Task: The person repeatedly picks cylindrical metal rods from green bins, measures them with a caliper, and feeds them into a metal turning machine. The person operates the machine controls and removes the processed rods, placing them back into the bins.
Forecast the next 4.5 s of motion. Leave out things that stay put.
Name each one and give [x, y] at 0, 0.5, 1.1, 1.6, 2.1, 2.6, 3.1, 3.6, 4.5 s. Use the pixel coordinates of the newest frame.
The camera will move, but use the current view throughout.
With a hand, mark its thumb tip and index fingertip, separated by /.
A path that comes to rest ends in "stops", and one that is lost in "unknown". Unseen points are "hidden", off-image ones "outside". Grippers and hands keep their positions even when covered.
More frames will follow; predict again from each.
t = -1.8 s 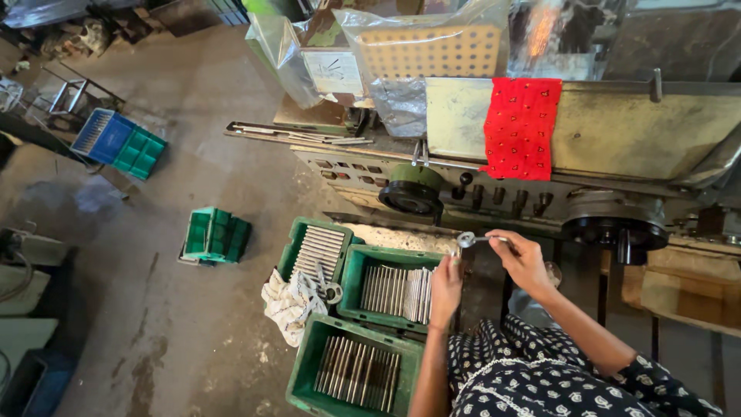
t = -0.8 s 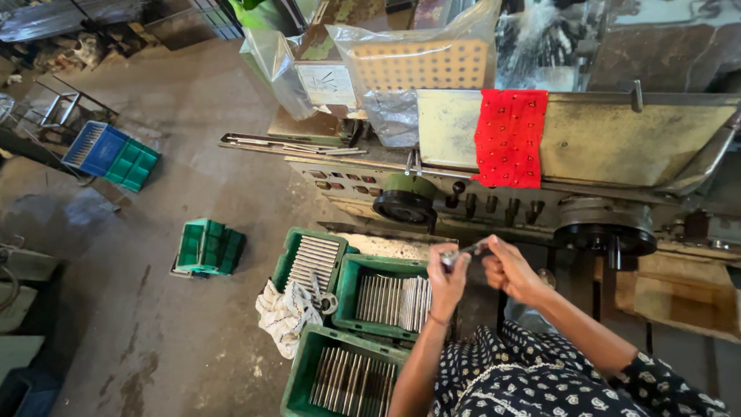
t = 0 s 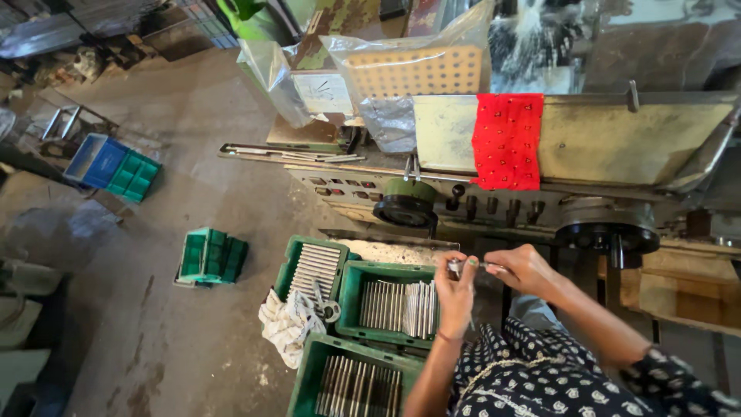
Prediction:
cylindrical steel rod: [456, 272] [470, 267] [498, 229] [572, 129] [529, 64] [535, 70] [520, 41] [514, 38] [520, 24]
cylindrical steel rod: hidden hidden hidden [532, 1] [532, 1] [533, 12] [521, 17] [513, 17] [518, 9]
ring-shaped metal lathe dog: [470, 265] [483, 259] [513, 194] [593, 101] [510, 41] [517, 46] [501, 28] [491, 31] [494, 24]
ring-shaped metal lathe dog: hidden hidden hidden [493, 13] [493, 13] [500, 17] [489, 24] [478, 30] [488, 24]
left hand: [471, 259]/[464, 261] [489, 250]/[478, 254] [510, 184]/[500, 190] [597, 92]/[585, 99] [523, 23]/[516, 29] [526, 27]/[513, 25] [517, 24]/[501, 25] [508, 26]/[494, 29] [508, 18]/[494, 23]
right hand: [486, 269]/[486, 259] [505, 263]/[502, 256] [532, 215]/[536, 222] [615, 115]/[626, 128] outside outside outside outside outside

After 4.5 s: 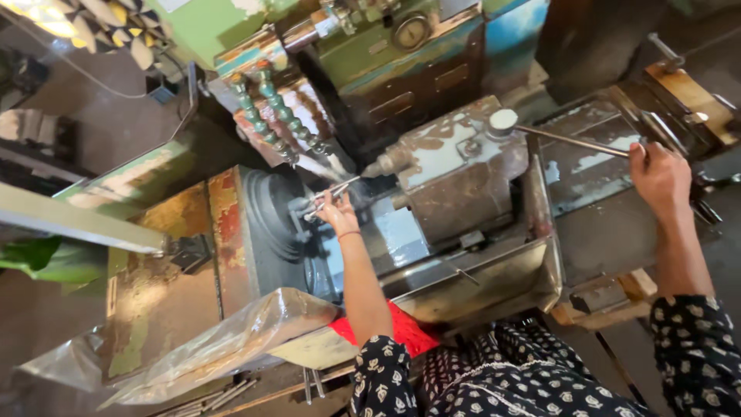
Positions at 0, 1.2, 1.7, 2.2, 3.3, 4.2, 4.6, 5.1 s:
cylindrical steel rod: [325, 206] [331, 302] outside outside outside outside outside outside
ring-shaped metal lathe dog: [308, 215] [321, 283] outside outside outside outside outside outside
left hand: [326, 188]/[316, 195] [344, 269]/[354, 281] outside outside outside outside outside outside
right hand: [636, 147]/[646, 165] [618, 294]/[616, 294] [505, 332]/[495, 326] outside outside outside outside outside

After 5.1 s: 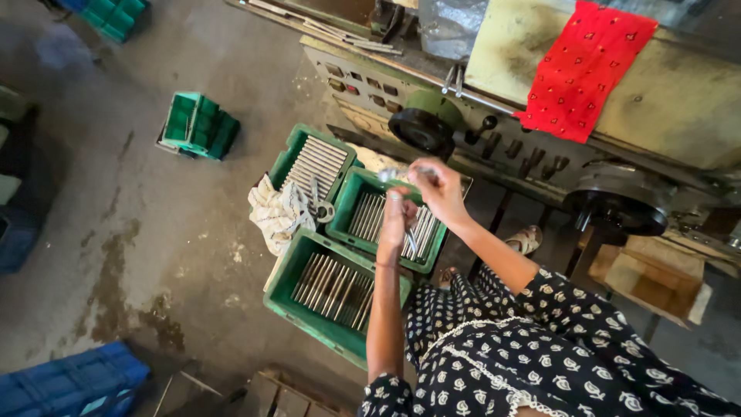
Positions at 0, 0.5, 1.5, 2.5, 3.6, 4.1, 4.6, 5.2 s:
cylindrical steel rod: hidden hidden [367, 289] [446, 207] [456, 196] [460, 231] [473, 237] [496, 217]
ring-shaped metal lathe dog: [398, 175] [526, 197] [509, 200] [472, 196] [475, 193] [483, 201] [492, 210] [525, 193]
left hand: [396, 193]/[409, 194] [403, 224]/[404, 225] [381, 281]/[390, 262] [448, 207]/[450, 210] [472, 193]/[468, 190] [485, 199]/[478, 200] [498, 202]/[488, 203] [532, 182]/[519, 186]
right hand: [409, 176]/[409, 165] [543, 203]/[543, 198] [526, 208]/[524, 201] [491, 199]/[489, 192] [495, 202]/[492, 205] [493, 214]/[501, 204] [506, 223]/[515, 210] [539, 224]/[545, 230]

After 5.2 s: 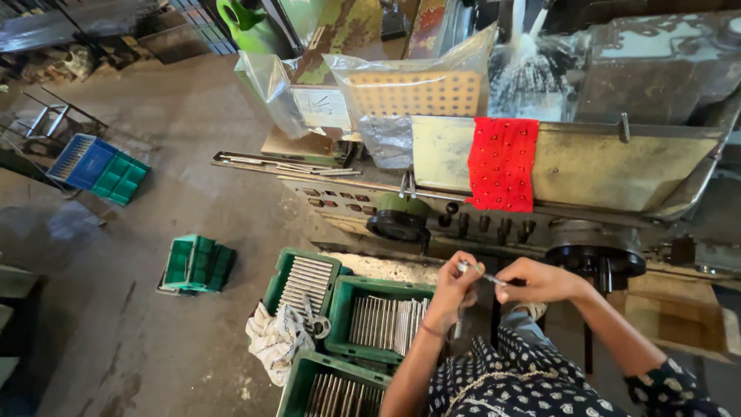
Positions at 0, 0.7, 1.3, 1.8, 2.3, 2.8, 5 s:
cylindrical steel rod: hidden hidden hidden hidden [505, 54] [513, 72] [484, 107]
cylindrical steel rod: [460, 299] [534, 172] [537, 66] [524, 78] [522, 83] [534, 85] [522, 35]
ring-shaped metal lathe dog: hidden hidden hidden hidden [468, 54] [491, 61] [486, 93]
ring-shaped metal lathe dog: [478, 273] [551, 169] [513, 51] [501, 62] [499, 64] [509, 71] [499, 15]
left hand: [480, 264]/[471, 268] [554, 165]/[544, 168] [528, 44]/[524, 51] [508, 50]/[500, 52] [509, 52]/[499, 52] [516, 54]/[501, 53] [496, 105]/[495, 113]
right hand: [498, 299]/[506, 302] [577, 190]/[579, 194] outside unknown

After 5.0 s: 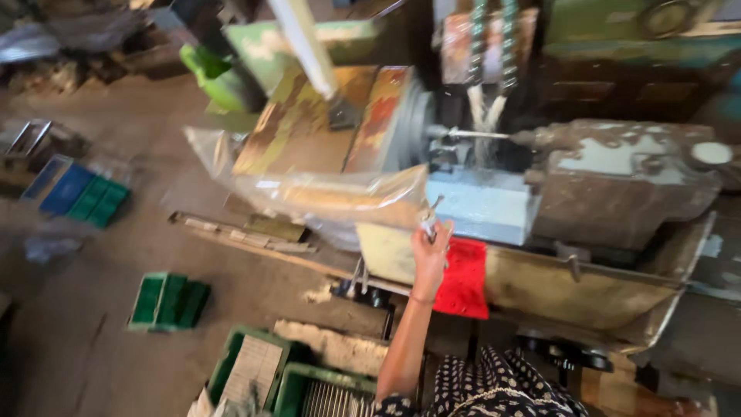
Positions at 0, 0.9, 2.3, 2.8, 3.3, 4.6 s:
cylindrical steel rod: [430, 227] [320, 398] outside outside hidden hidden
ring-shaped metal lathe dog: [431, 212] [335, 383] [307, 398] [366, 412] [418, 415] outside
left hand: [442, 226]/[440, 234] [334, 378]/[333, 390] [297, 395]/[306, 406] outside/[353, 416] outside outside
right hand: [728, 314]/[718, 315] [348, 381]/[353, 393] [305, 412]/[303, 399] [388, 413]/[389, 401] [439, 416]/[441, 406] outside

